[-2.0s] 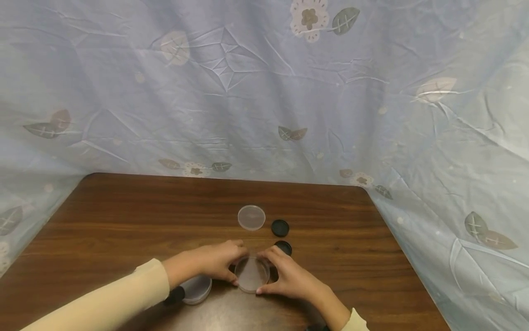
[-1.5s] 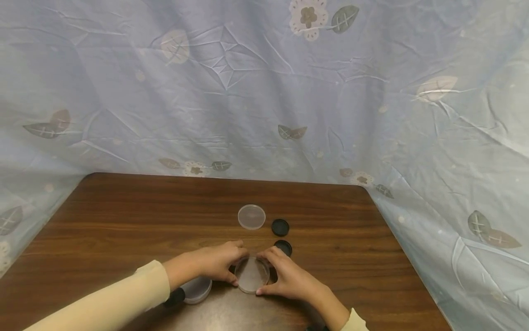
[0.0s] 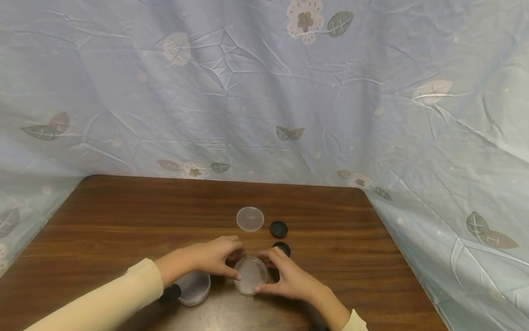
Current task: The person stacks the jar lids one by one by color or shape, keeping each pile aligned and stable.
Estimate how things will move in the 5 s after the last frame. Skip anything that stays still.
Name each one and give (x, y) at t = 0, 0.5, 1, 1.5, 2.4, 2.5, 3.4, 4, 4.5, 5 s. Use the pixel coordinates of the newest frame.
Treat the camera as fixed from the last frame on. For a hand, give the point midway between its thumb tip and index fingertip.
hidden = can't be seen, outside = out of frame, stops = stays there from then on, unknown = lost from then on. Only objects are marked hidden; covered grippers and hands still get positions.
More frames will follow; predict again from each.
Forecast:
clear round plastic lid: (250, 219) (250, 219) (250, 219) (250, 219) (250, 219) (250, 218) (253, 223) (249, 237) (252, 254) (250, 265)
left hand: (243, 263) (241, 221) (240, 212) (242, 216) (244, 219) (244, 219) (248, 220) (244, 235) (247, 252) (246, 261)
right hand: (256, 270) (266, 237) (263, 219) (260, 220) (252, 221) (252, 220) (256, 223) (253, 238) (256, 253) (255, 263)

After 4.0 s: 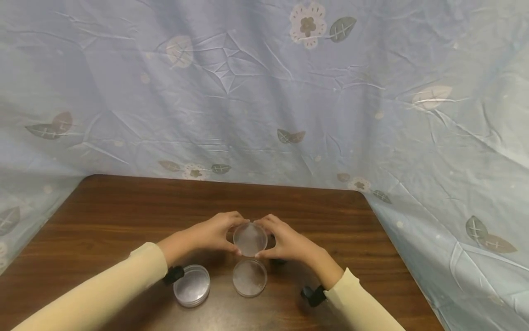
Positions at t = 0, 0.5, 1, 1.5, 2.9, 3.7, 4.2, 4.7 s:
clear round plastic lid: (250, 239) (252, 256) (250, 266) (250, 270) stops
left hand: (244, 237) (248, 253) (246, 262) (245, 268) (244, 274) stops
right hand: (253, 240) (256, 255) (255, 265) (253, 271) stops

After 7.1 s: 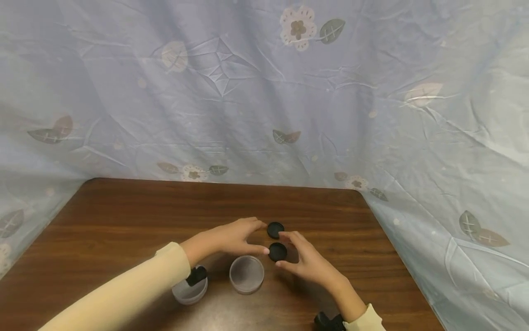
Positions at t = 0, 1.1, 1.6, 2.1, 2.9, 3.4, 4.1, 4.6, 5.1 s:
small black jar lid: (278, 251) (277, 251) (277, 251) (277, 251) (282, 256) (291, 265) (299, 271) stops
left hand: (267, 238) (272, 251) (274, 251) (273, 251) (280, 256) (286, 266) (295, 272) stops
right hand: (276, 248) (277, 252) (277, 253) (277, 253) (282, 258) (290, 267) (299, 273) (301, 275) (302, 276)

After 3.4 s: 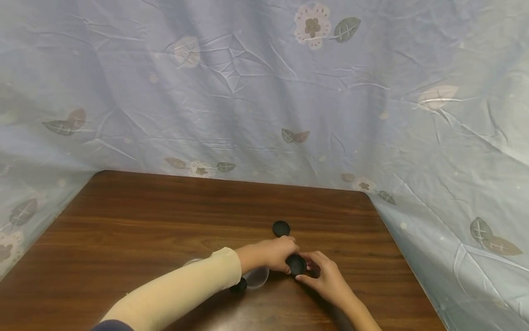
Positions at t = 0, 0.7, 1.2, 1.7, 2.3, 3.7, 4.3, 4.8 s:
small black jar lid: (297, 265) (304, 271) stops
left hand: (292, 265) (300, 272) (302, 275) (303, 274) (303, 275) (276, 229) stops
right hand: (296, 266) (304, 273) (307, 275) (307, 276) (308, 273) (286, 229) stops

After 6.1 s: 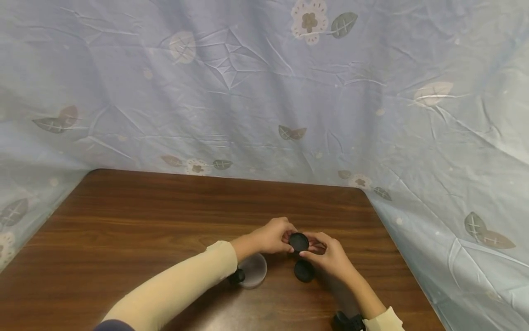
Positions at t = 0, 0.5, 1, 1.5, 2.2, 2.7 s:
small black jar lid: (298, 242) (305, 254) (307, 261) (307, 265) stops
left hand: (294, 243) (300, 255) (303, 262) (301, 267) stops
right hand: (300, 244) (307, 257) (309, 265) (308, 269) stops

